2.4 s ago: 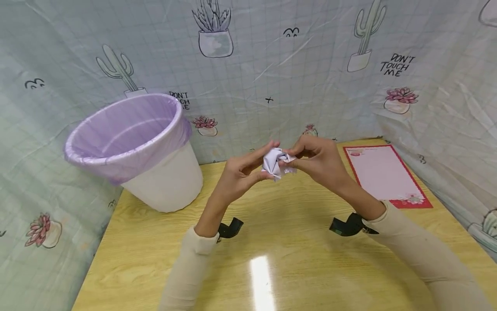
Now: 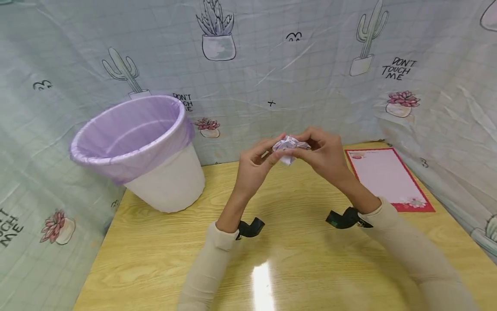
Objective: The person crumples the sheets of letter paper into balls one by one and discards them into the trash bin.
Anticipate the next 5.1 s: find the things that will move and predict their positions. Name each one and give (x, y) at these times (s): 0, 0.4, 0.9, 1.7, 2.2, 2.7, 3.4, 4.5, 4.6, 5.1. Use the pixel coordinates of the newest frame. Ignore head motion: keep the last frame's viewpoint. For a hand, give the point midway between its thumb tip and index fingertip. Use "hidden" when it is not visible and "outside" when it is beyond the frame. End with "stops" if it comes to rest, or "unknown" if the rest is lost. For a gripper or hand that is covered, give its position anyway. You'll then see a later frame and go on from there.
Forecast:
white letter paper: (289, 148) (291, 147) (290, 170) (279, 151) (278, 146) (285, 144) (289, 153) (285, 158) (285, 155) (278, 151)
left hand: (283, 146) (290, 149) (286, 165) (280, 148) (276, 145) (279, 143) (282, 150) (280, 156) (281, 154) (274, 143)
right hand: (288, 152) (290, 149) (297, 170) (285, 155) (277, 151) (278, 146) (285, 156) (284, 156) (284, 153) (277, 152)

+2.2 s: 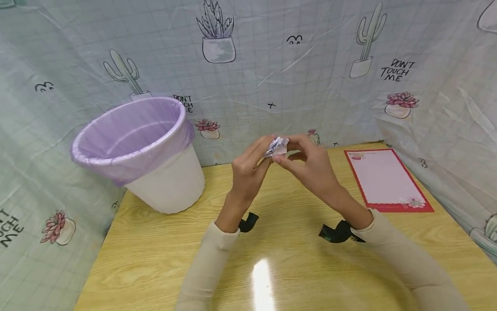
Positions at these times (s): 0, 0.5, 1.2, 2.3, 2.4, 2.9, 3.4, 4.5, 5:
white letter paper: (277, 147) (285, 145) (289, 154) (285, 159) (284, 156) (278, 152) (283, 163) (287, 154) (285, 152)
left hand: (276, 146) (279, 144) (282, 151) (280, 157) (281, 156) (273, 144) (277, 150) (287, 157) (285, 155)
right hand: (276, 152) (277, 147) (285, 157) (283, 157) (283, 154) (277, 153) (277, 166) (288, 155) (282, 154)

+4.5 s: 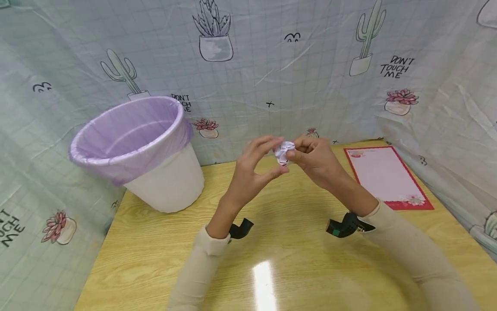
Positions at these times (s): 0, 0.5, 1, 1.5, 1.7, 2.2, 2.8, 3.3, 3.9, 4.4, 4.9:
white letter paper: (284, 153) (283, 152) (277, 153) (277, 155) (278, 151) (288, 149) (290, 144) (277, 138) (248, 134) (223, 128) (196, 94)
left hand: (285, 156) (283, 154) (272, 152) (270, 152) (268, 150) (209, 152) (95, 156) (72, 155) (82, 153) stops
right hand: (286, 154) (280, 154) (275, 156) (277, 163) (279, 159) (286, 152) (286, 146) (273, 139) (242, 135) (216, 129) (188, 98)

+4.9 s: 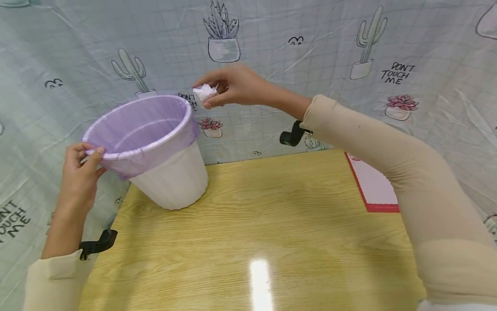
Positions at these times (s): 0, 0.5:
white letter paper: (205, 93) (165, 89)
right hand: (197, 97) (158, 96)

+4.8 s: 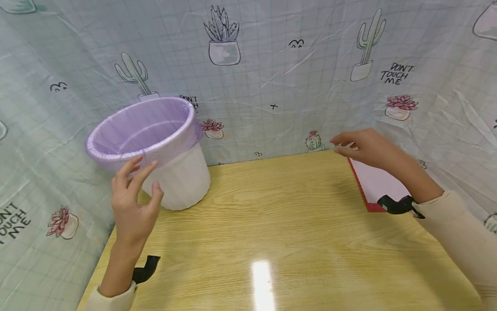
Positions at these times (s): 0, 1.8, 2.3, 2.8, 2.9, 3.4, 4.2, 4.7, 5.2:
red-bordered letter paper: hidden (386, 180) (376, 181) (366, 185) (365, 185) (355, 178) (348, 189) (334, 180) (324, 161)
left hand: (151, 173) (327, 178) (345, 183) (349, 184) (351, 186) (351, 185) (333, 176) (320, 173) (301, 165)
right hand: (332, 148) (397, 180) (386, 187) (378, 189) (377, 190) (360, 192) (358, 184) (350, 170) (346, 155)

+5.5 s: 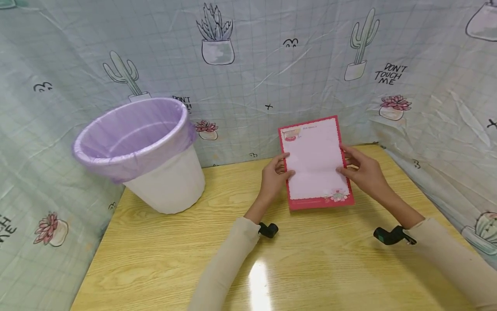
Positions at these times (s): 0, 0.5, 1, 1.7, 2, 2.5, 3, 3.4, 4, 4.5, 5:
red-bordered letter paper: (315, 163) (311, 156) (308, 162) (303, 173) (301, 176) (304, 173) (314, 181) (311, 181) (307, 183) (302, 178) (297, 170)
left hand: (292, 162) (285, 159) (284, 161) (287, 156) (288, 154) (299, 162) (302, 166) (302, 165) (302, 173) (290, 154) (291, 157)
right hand: (338, 157) (337, 155) (333, 157) (304, 165) (298, 170) (308, 165) (311, 167) (310, 168) (300, 169) (299, 164) (298, 166)

